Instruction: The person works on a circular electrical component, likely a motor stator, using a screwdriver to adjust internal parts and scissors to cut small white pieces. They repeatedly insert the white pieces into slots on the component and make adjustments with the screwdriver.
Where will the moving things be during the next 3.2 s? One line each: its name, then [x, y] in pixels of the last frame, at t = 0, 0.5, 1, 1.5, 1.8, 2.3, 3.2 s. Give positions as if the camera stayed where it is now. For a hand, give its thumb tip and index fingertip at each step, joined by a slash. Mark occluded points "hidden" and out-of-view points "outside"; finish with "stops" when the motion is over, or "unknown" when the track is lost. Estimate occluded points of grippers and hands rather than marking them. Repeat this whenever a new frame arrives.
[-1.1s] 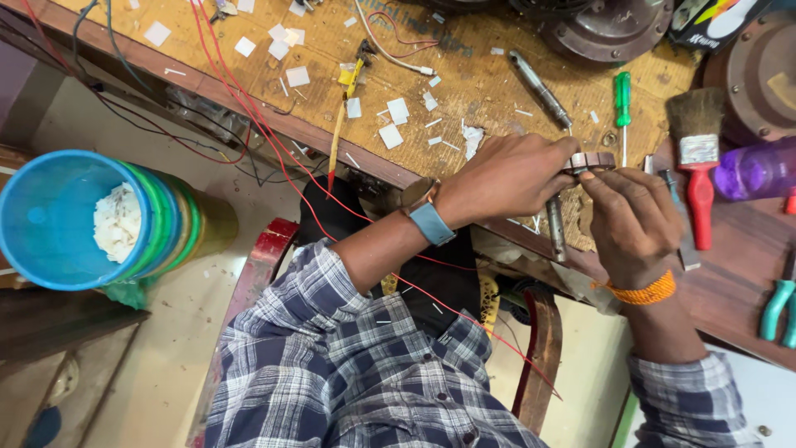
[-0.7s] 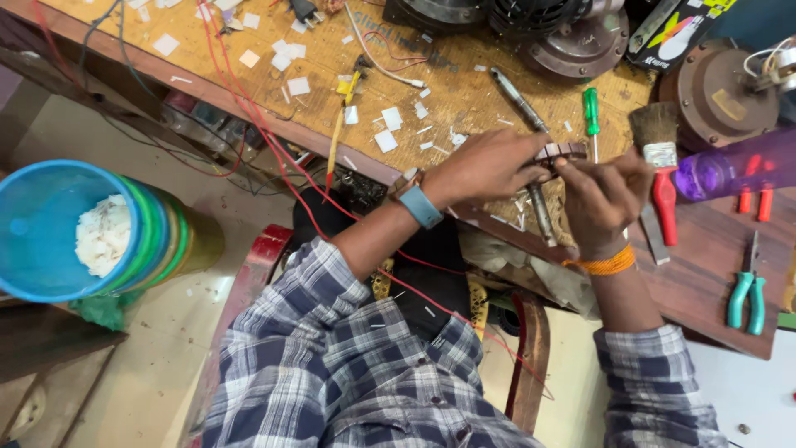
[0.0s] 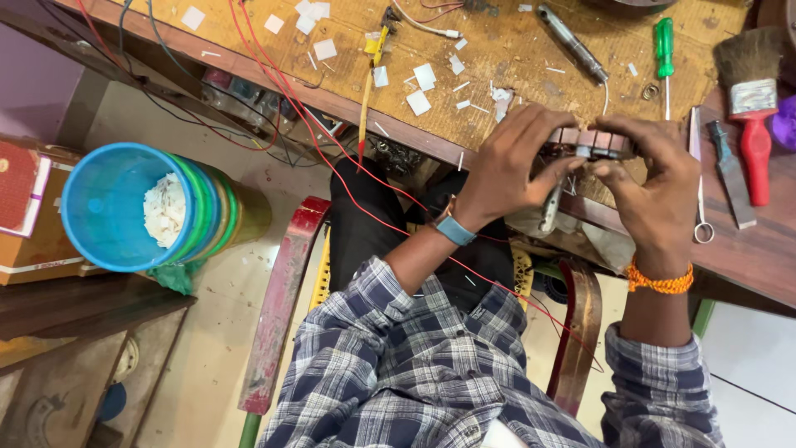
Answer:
circular motor stator with copper windings and metal shaft: [587, 143] [594, 146] [592, 160] [599, 151] [607, 155] [619, 144] [613, 125]
left hand: [580, 161]/[571, 115] [585, 161]/[570, 130] [585, 181]/[596, 118] [594, 176]/[597, 131] [591, 177]/[600, 132] [600, 170]/[603, 127] [607, 143]/[610, 107]
right hand: [587, 165]/[610, 123] [599, 153]/[608, 138] [601, 166]/[623, 138] [610, 153]/[632, 125] [618, 161]/[635, 124] [629, 157]/[654, 136] [634, 161]/[629, 138]

